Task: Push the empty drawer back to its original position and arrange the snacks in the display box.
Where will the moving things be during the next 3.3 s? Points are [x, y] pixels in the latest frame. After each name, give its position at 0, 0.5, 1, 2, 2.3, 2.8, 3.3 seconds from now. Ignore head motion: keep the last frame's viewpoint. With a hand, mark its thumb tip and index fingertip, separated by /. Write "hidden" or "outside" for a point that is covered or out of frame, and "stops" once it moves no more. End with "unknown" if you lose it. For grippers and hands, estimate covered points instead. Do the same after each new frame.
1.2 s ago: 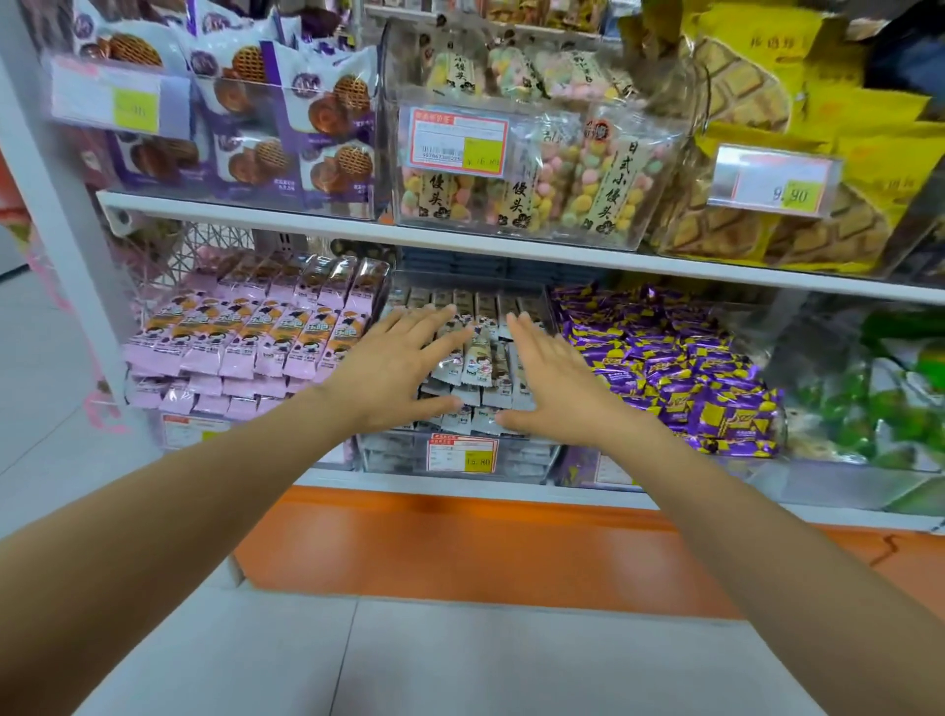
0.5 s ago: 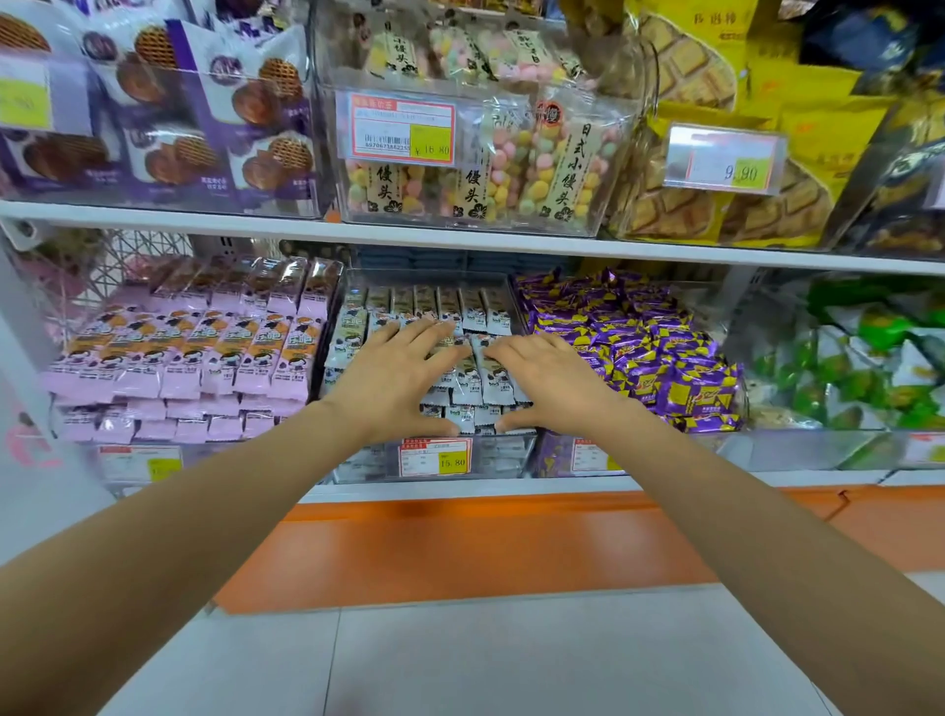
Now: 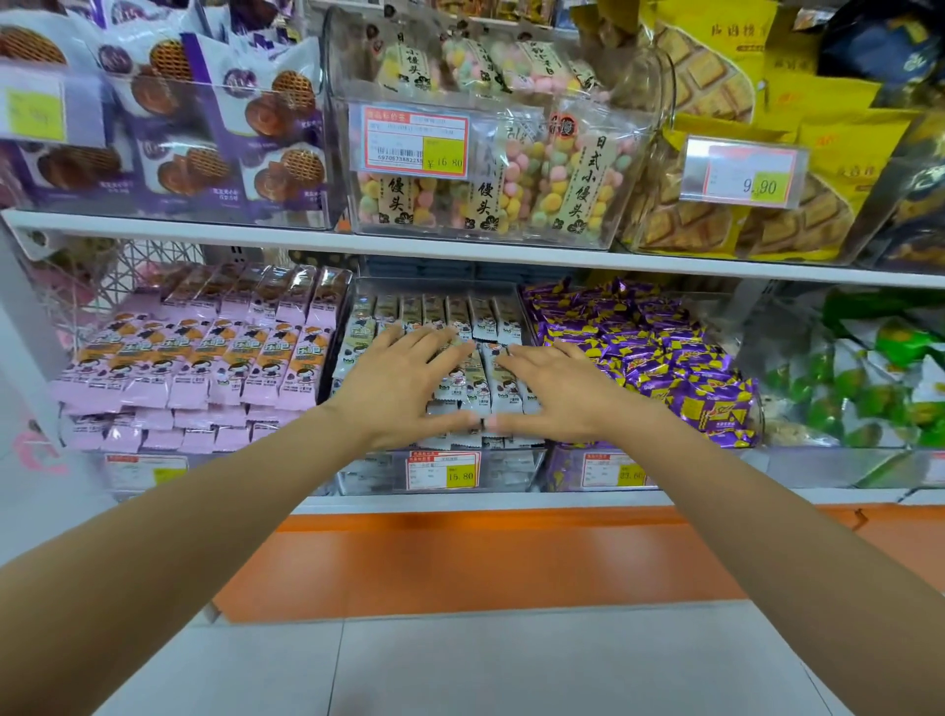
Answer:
bunch of pale grey-green snack packets: [465, 378] [443, 366] [434, 364] [401, 364] [409, 362] [420, 362] [426, 361]
left hand: [479, 412]/[469, 342] [439, 366]/[443, 319] [418, 360]/[406, 309] [391, 395]/[394, 320] [401, 402]/[400, 314] [418, 391]/[416, 330] [422, 395]/[414, 327]
right hand: [488, 415]/[494, 348] [465, 335]/[470, 305] [443, 330]/[433, 297] [392, 387]/[405, 327] [415, 375]/[412, 312] [418, 403]/[424, 328] [434, 372]/[431, 325]

